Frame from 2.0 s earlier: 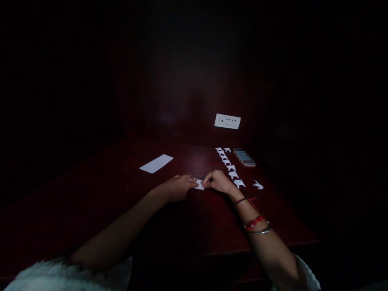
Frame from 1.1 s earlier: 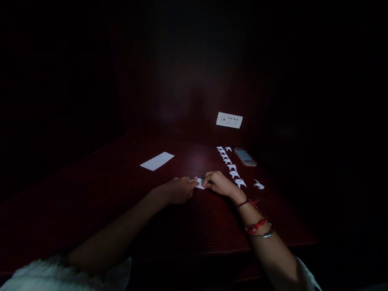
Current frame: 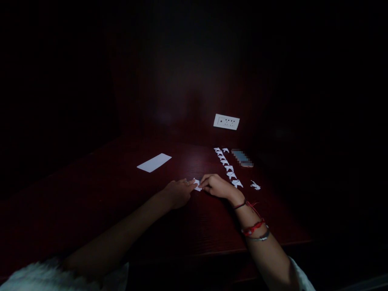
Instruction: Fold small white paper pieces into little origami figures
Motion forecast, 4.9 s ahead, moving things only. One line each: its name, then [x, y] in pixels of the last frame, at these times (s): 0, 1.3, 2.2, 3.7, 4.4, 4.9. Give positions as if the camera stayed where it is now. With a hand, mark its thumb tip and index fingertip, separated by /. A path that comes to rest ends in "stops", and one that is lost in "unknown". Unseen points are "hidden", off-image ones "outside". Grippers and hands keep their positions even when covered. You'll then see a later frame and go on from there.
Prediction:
left hand: [190, 194]/[198, 184] [191, 191]/[199, 187] [192, 191]/[200, 190] stops

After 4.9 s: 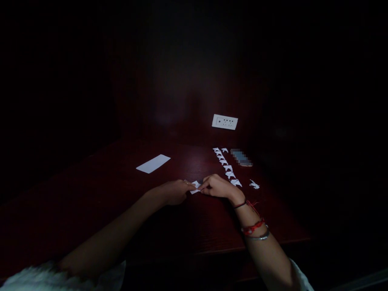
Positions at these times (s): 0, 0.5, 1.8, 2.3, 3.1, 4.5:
left hand: [184, 195]/[201, 191] [185, 193]/[199, 190] [192, 190]/[200, 190] [191, 190]/[198, 193] [189, 189]/[200, 192] [186, 187]/[200, 190]

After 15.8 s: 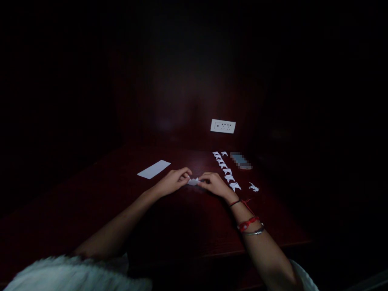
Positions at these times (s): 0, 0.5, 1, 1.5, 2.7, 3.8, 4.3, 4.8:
small white folded paper piece: [193, 182] [200, 188] [198, 189] [197, 188] [197, 189] [199, 189] stops
left hand: [190, 179]/[192, 177] [195, 194]/[198, 193] [191, 194]/[199, 190] [189, 194]/[200, 193] [187, 201]/[199, 194] [191, 199]/[202, 196] [188, 198]/[201, 197] [188, 196]/[201, 196]
right hand: [200, 185]/[196, 181] [203, 187]/[202, 185] [203, 194]/[198, 191] [202, 192]/[200, 193] [203, 192]/[200, 192] [203, 191]/[201, 190] [206, 193]/[204, 190] [205, 186]/[202, 182]

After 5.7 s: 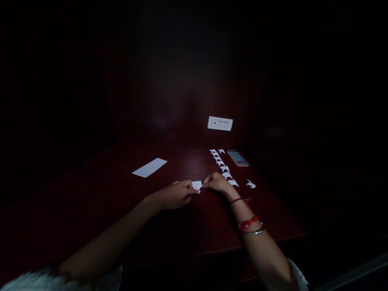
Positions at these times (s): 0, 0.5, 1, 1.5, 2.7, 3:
right hand: [204, 186]/[204, 185] [202, 186]/[201, 182] [202, 187]/[198, 184] [204, 192]/[198, 190] [210, 187]/[201, 189] [208, 186]/[196, 186]

